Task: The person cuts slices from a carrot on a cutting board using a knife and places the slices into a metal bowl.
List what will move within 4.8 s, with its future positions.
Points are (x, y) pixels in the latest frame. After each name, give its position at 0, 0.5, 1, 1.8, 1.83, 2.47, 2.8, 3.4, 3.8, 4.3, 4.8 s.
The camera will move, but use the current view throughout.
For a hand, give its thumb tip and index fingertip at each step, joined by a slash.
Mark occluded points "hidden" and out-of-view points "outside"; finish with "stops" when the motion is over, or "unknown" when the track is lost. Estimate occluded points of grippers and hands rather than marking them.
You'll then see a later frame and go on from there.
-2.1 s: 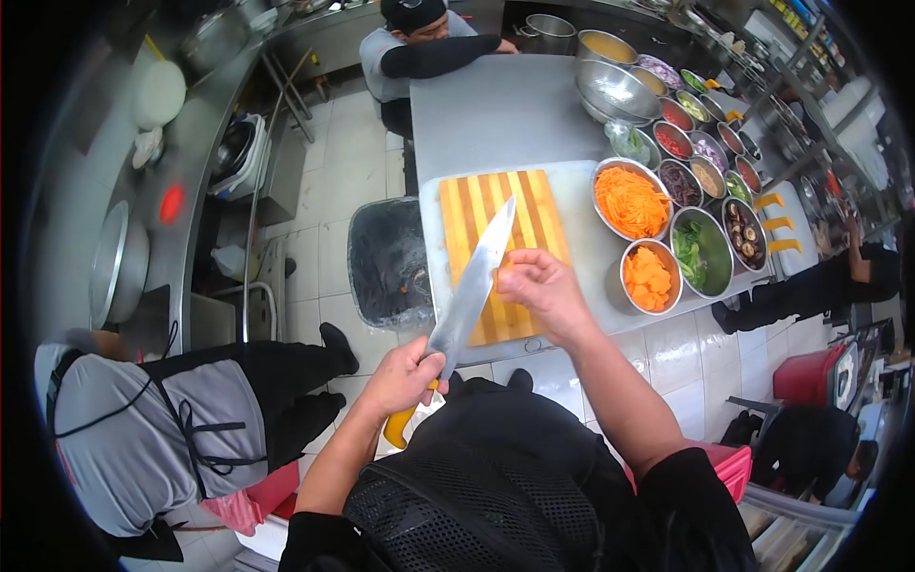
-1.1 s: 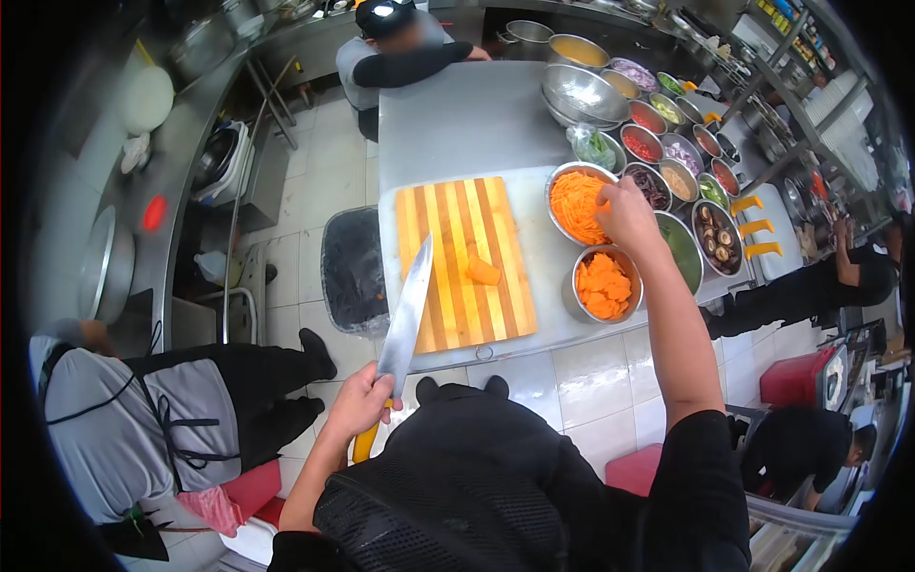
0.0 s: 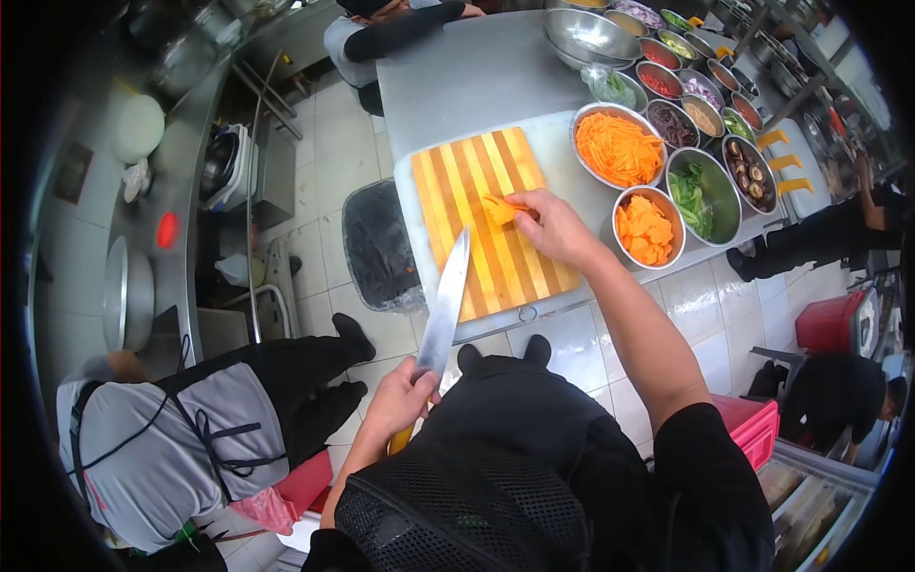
chef's knife with yellow handle: (436, 340) (439, 326) (447, 324) (446, 325) (446, 325) (445, 323) (446, 323) (450, 321) (451, 321) (442, 327) (445, 325)
left hand: (433, 375)/(430, 378) (426, 348)/(433, 350) (432, 344)/(440, 347) (431, 345)/(439, 346) (431, 345)/(438, 346) (430, 344)/(434, 353) (433, 342)/(436, 352) (439, 339)/(439, 350) (437, 337)/(437, 347) (429, 347)/(433, 356) (432, 346)/(434, 357)
right hand: (520, 215)/(512, 202) (507, 231)/(505, 212) stops

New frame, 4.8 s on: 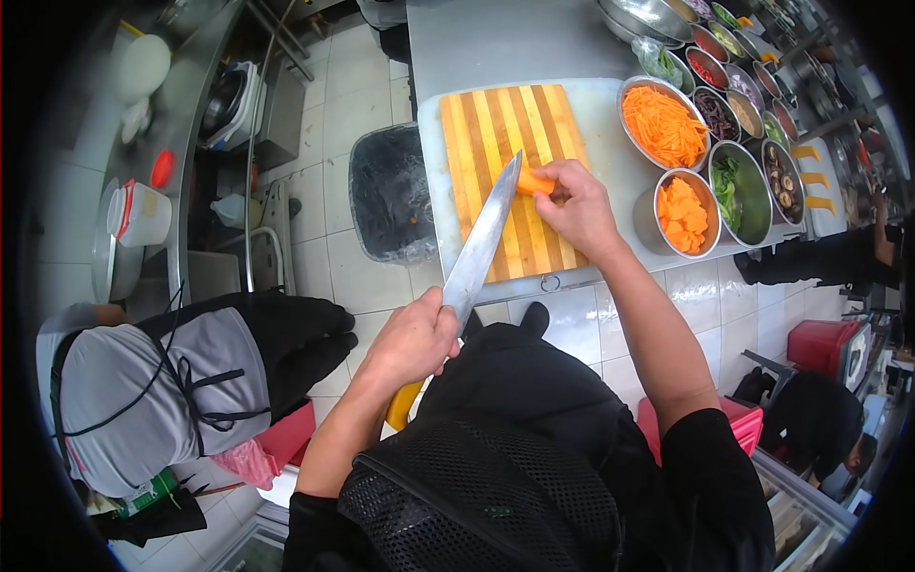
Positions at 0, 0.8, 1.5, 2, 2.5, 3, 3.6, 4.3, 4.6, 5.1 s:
chef's knife with yellow handle: (463, 287) (470, 285) (437, 295) (449, 311) (450, 316) (474, 299) (487, 295) (402, 296) (377, 306) (437, 301)
carrot chunk: (535, 183) (536, 184) (531, 168) (528, 169) (538, 165) stops
small carrot sliver: hidden hidden (484, 186) (493, 225) (491, 231) (532, 219) (517, 217) (501, 215) hidden hidden
left hand: (447, 310)/(447, 321) (458, 301)/(460, 309) (423, 318)/(433, 323) (433, 338)/(442, 341) (432, 345)/(438, 348) (451, 338)/(452, 347) (458, 341)/(454, 352) (400, 338)/(410, 344) (380, 340)/(389, 346) (418, 340)/(420, 348)
right hand: (540, 194)/(539, 174) (540, 194)/(538, 175) (544, 177)/(541, 162) (542, 176)/(539, 161) (549, 174)/(551, 154) (521, 226)/(522, 222) (534, 217)/(530, 213) (506, 222)/(493, 200) (417, 144)/(419, 110) (588, 181)/(592, 170)

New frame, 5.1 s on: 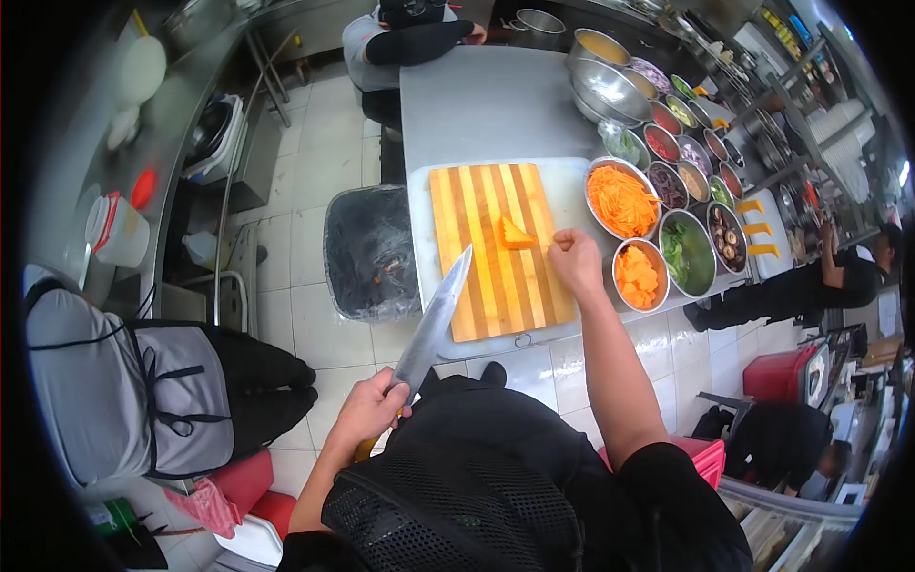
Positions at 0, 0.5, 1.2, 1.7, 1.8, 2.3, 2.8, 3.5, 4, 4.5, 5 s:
chef's knife with yellow handle: (420, 352) (426, 360) (427, 350) (430, 343) (435, 338) (451, 341) (454, 336) (460, 339) stops
left hand: (403, 387)/(403, 395) (414, 393)/(412, 401) (424, 381)/(417, 386) (429, 376)/(423, 379) (432, 373)/(426, 376) (447, 365)/(438, 372) (444, 357)/(443, 360) (450, 356)/(446, 364) (452, 355)/(446, 363) (454, 355)/(446, 367) (458, 349)/(448, 367)
right hand: (555, 248)/(558, 239) (613, 188)/(620, 173) (515, 258)/(510, 232) (513, 262)/(514, 240) (517, 254)/(518, 236) (523, 233)/(521, 226) (526, 230)/(525, 218) (524, 252)/(522, 232) stops

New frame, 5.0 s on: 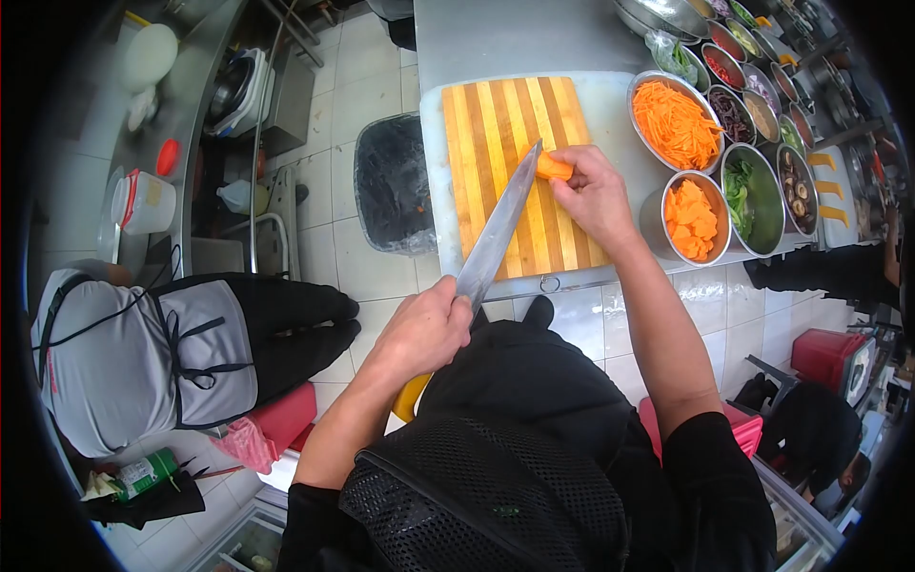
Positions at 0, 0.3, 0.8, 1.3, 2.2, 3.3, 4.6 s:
left hand: (463, 297)/(454, 316) (466, 297)/(458, 315) (457, 317)/(455, 272) (458, 319)/(455, 276) (467, 308)/(461, 265) (450, 278)/(455, 285) (451, 278)/(458, 286)

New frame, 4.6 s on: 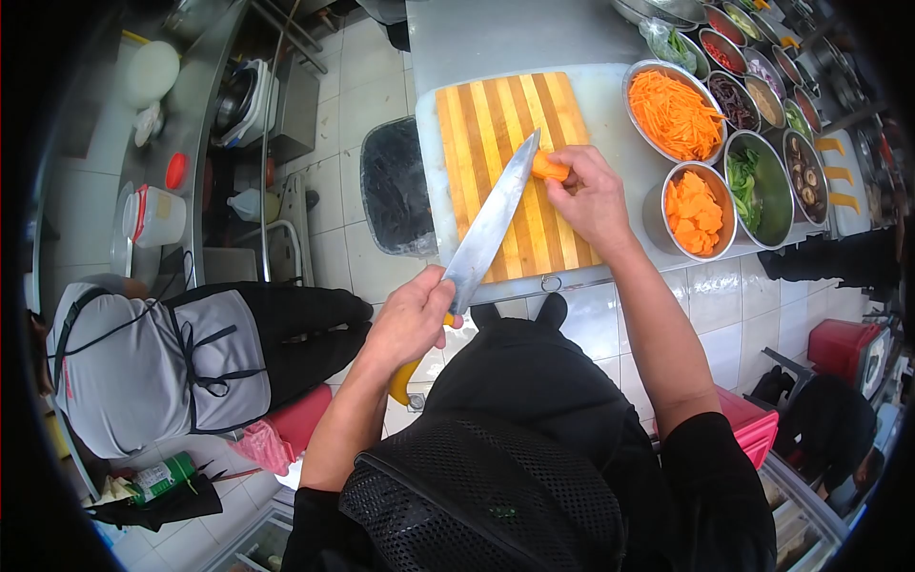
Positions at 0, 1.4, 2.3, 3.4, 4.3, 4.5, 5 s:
chef's knife with yellow handle: (467, 272) (469, 285) (466, 285) (445, 288) (447, 281) (452, 279) (468, 291)
carrot chunk: (549, 167) (549, 166) (548, 169) (556, 210) (563, 168) (553, 169) (562, 187)
left hand: (448, 281)/(457, 289) (454, 299)/(461, 305) (451, 298)/(452, 302) (435, 314)/(440, 311) (437, 308)/(442, 304) (439, 312)/(443, 307) (446, 315)/(456, 311)
right hand: (553, 181)/(553, 157) (545, 175)/(554, 161) (560, 164)/(564, 161) (557, 215)/(566, 162) (556, 179)/(567, 155) (561, 182)/(565, 161) (566, 201)/(570, 177)

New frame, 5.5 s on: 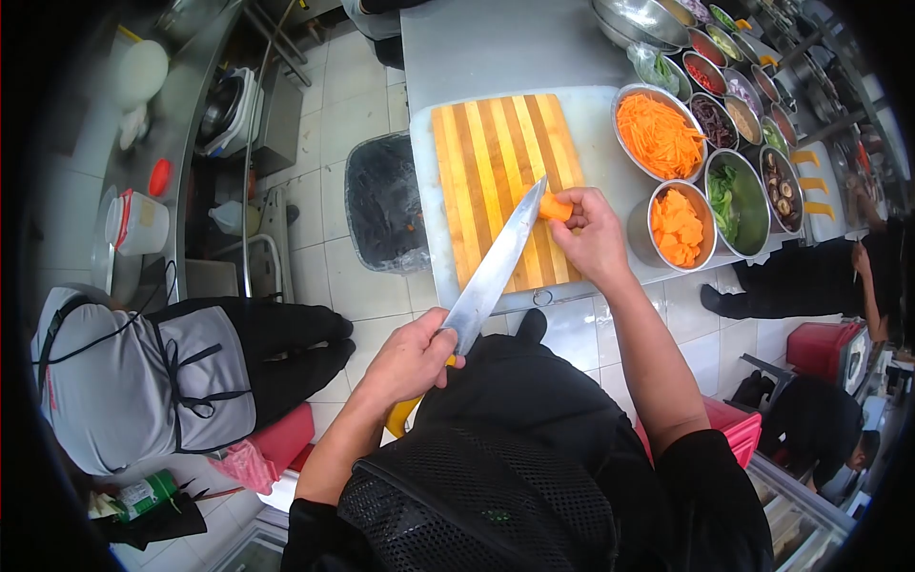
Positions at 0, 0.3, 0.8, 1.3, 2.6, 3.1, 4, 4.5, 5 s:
chef's knife with yellow handle: (470, 312) (472, 310) (471, 313) (470, 317) (470, 307) (472, 306) (465, 294) (443, 268) (467, 265)
carrot chunk: (555, 209) (553, 208) (551, 211) (548, 212) (543, 211) (544, 211) (544, 208) (529, 185) hidden
left hand: (450, 333)/(458, 331) (453, 331)/(458, 328) (451, 335)/(450, 334) (449, 342)/(451, 333) (447, 334)/(447, 328) (454, 333)/(450, 331) (448, 305)/(456, 312) (424, 290)/(436, 297) (434, 296)/(449, 298)
right hand: (553, 220)/(558, 199) (551, 219)/(555, 196) (549, 220)/(547, 198) (548, 221)/(545, 198) (547, 222)/(540, 199) (549, 224)/(541, 200) (546, 220)/(539, 197) (539, 207)/(540, 181) (537, 159)/(552, 146)

